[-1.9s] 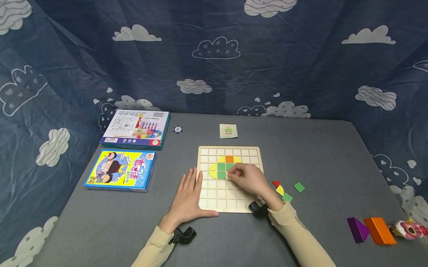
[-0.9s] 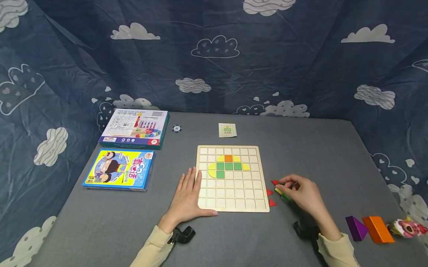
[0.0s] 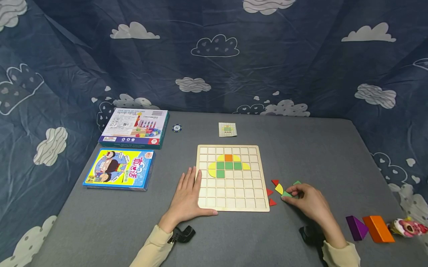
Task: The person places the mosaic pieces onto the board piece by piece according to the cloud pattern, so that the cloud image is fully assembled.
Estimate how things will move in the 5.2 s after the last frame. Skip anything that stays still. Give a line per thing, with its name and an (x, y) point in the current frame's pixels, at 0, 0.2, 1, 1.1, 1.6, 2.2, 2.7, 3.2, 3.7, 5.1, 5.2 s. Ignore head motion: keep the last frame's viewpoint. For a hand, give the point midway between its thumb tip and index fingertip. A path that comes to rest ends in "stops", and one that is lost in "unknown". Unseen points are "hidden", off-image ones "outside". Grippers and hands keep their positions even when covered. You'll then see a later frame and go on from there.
green square tile: (286, 196) (287, 196) (282, 190) (278, 188) (252, 179) (232, 174) stops
right hand: (290, 195) (291, 196) (286, 190) (283, 187) (260, 177) (240, 172) (236, 172) (236, 171) (236, 170) (255, 172) (262, 172)

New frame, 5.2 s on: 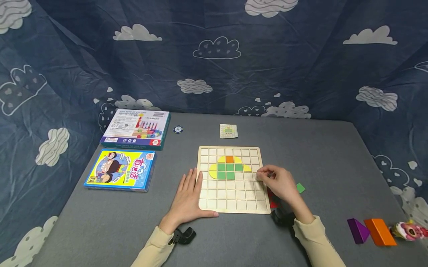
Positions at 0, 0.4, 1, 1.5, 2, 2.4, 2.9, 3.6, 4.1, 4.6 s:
green square tile: (301, 188) (300, 187) (299, 186) (299, 187) (298, 188) (284, 181) (256, 175) (240, 175) stops
right hand: (263, 173) (287, 175) (303, 184) (303, 187) (302, 188) (289, 181) (263, 175) (248, 172) stops

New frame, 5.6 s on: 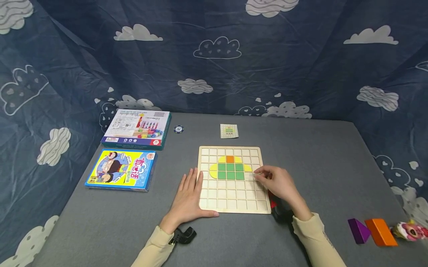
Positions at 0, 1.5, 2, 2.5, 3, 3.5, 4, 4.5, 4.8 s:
yellow quarter-circle tile: hidden (282, 190) (281, 191) (263, 179) (251, 173) stops
right hand: (260, 175) (286, 189) (284, 187) (270, 175) (259, 170) (257, 173) (255, 173) stops

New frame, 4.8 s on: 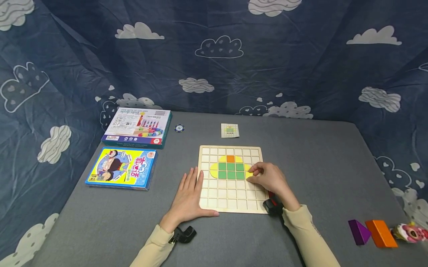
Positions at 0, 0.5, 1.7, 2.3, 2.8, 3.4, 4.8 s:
red triangle tile: hidden hidden (277, 183) (277, 184) (270, 182) (242, 181) (223, 186)
right hand: (255, 175) (256, 174) (284, 183) (282, 185) (276, 183) (248, 183) (229, 182)

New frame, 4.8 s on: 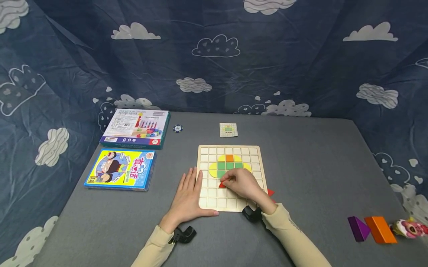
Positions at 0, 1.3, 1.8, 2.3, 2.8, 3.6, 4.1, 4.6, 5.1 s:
right hand: (228, 182) (238, 182) (268, 179) (275, 187) stops

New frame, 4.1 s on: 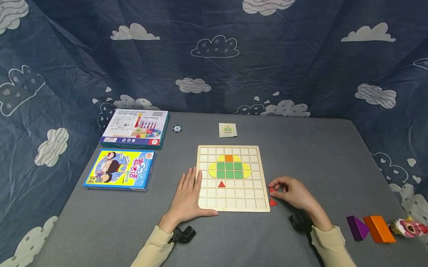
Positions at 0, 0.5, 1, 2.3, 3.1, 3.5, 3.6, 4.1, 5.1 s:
red triangle tile: (272, 190) (273, 190) (271, 191) (231, 184) stops
right hand: (275, 189) (277, 190) (275, 189) (237, 182) (235, 182) (235, 181) (235, 181) (236, 182) (266, 184)

